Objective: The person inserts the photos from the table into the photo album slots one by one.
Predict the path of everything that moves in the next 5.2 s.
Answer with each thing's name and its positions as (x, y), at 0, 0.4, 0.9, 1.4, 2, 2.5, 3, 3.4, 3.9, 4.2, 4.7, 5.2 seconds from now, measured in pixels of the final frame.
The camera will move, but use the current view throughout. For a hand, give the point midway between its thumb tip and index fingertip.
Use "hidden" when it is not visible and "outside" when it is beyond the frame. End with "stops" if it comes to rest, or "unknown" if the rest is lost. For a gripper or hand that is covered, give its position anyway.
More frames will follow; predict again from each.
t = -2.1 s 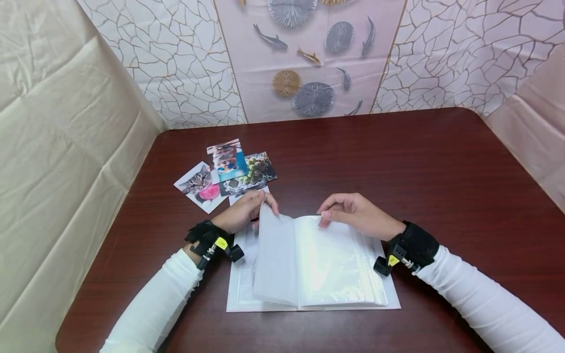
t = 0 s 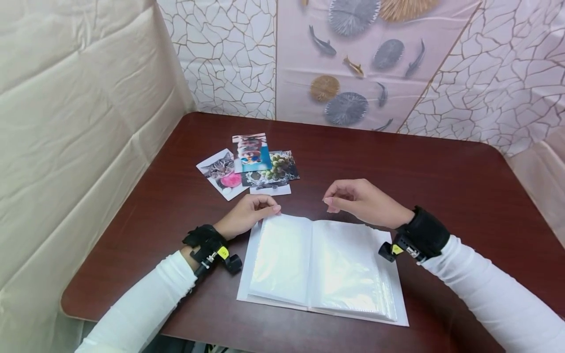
photo of hamster in sunglasses: (252, 153) (252, 153) (252, 153) (252, 153) (252, 153) (254, 150) (257, 148) (261, 147) (268, 148) (272, 145) (280, 141) (290, 157)
right hand: (333, 204) (312, 195) (288, 179) (272, 170) (258, 169) (255, 165) (268, 155) (276, 149) (284, 149) (293, 148) (309, 144) (323, 148)

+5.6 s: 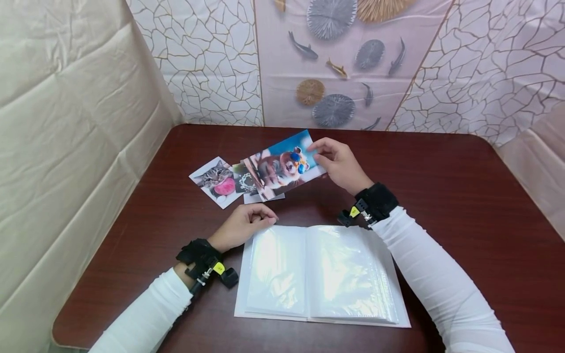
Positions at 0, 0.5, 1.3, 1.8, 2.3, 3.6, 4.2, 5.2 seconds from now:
photo of hamster in sunglasses: (285, 165) (291, 172) (292, 181) (291, 182) (292, 182) (294, 182) (289, 186) (289, 191)
right hand: (316, 153) (319, 157) (319, 163) (318, 162) (319, 162) (321, 159) (315, 162) (313, 166)

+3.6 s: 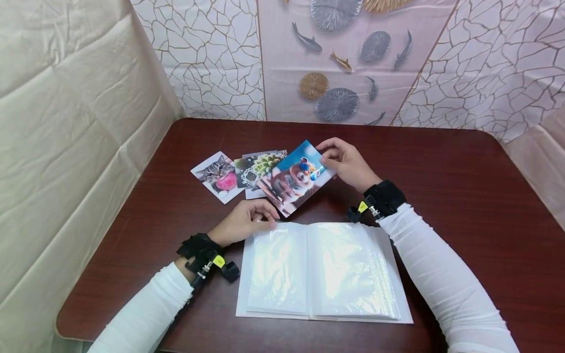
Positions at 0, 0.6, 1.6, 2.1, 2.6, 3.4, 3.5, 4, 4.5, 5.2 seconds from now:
photo of hamster in sunglasses: (297, 178) (291, 182) (291, 187) (293, 183) (291, 185) (294, 190) (294, 190) (293, 193) (291, 196) (290, 197)
left hand: (283, 221) (279, 216) (279, 212) (278, 209) (278, 209) (275, 198) stops
right hand: (324, 155) (318, 158) (316, 162) (317, 159) (315, 162) (316, 164) (316, 164) (311, 165) (306, 166) (307, 168)

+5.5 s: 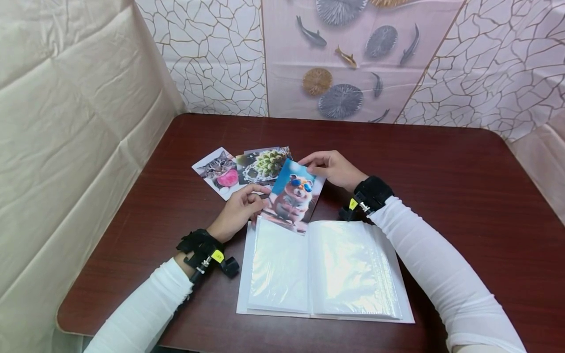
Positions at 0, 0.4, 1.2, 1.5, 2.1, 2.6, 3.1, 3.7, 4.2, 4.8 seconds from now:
photo of hamster in sunglasses: (292, 196) (290, 197) (288, 201) (286, 204) (285, 206) (285, 210) (284, 214) (284, 217) stops
right hand: (309, 166) (306, 167) (301, 171) (298, 173) (295, 174) (294, 177) (293, 182) (292, 184) stops

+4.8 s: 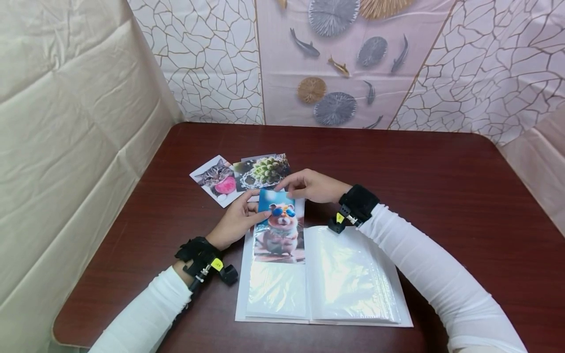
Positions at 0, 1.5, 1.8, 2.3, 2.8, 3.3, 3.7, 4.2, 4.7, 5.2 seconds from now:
photo of hamster in sunglasses: (280, 226) (280, 234) (280, 238) (280, 241) (280, 245) (281, 248) (281, 250) (281, 252) (280, 257) (281, 259)
left hand: (275, 200) (277, 204) (277, 205) (277, 207) (278, 209) (277, 211) (277, 211) (277, 212) stops
right hand: (287, 193) (286, 201) (288, 202) (289, 206) (289, 208) (289, 211) (289, 213) (290, 214) stops

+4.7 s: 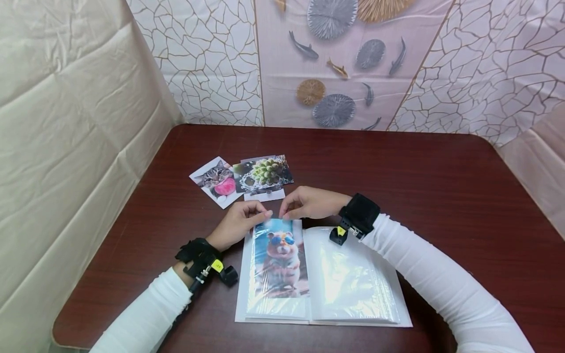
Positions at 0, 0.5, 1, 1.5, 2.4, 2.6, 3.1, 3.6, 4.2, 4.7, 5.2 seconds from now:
left hand: (276, 215) (277, 217) (279, 217) (280, 217) (278, 220) (278, 220) (271, 206) (255, 172) (250, 174) stops
right hand: (289, 218) (290, 219) (290, 221) (294, 224) (320, 237) (331, 239) (351, 238) stops

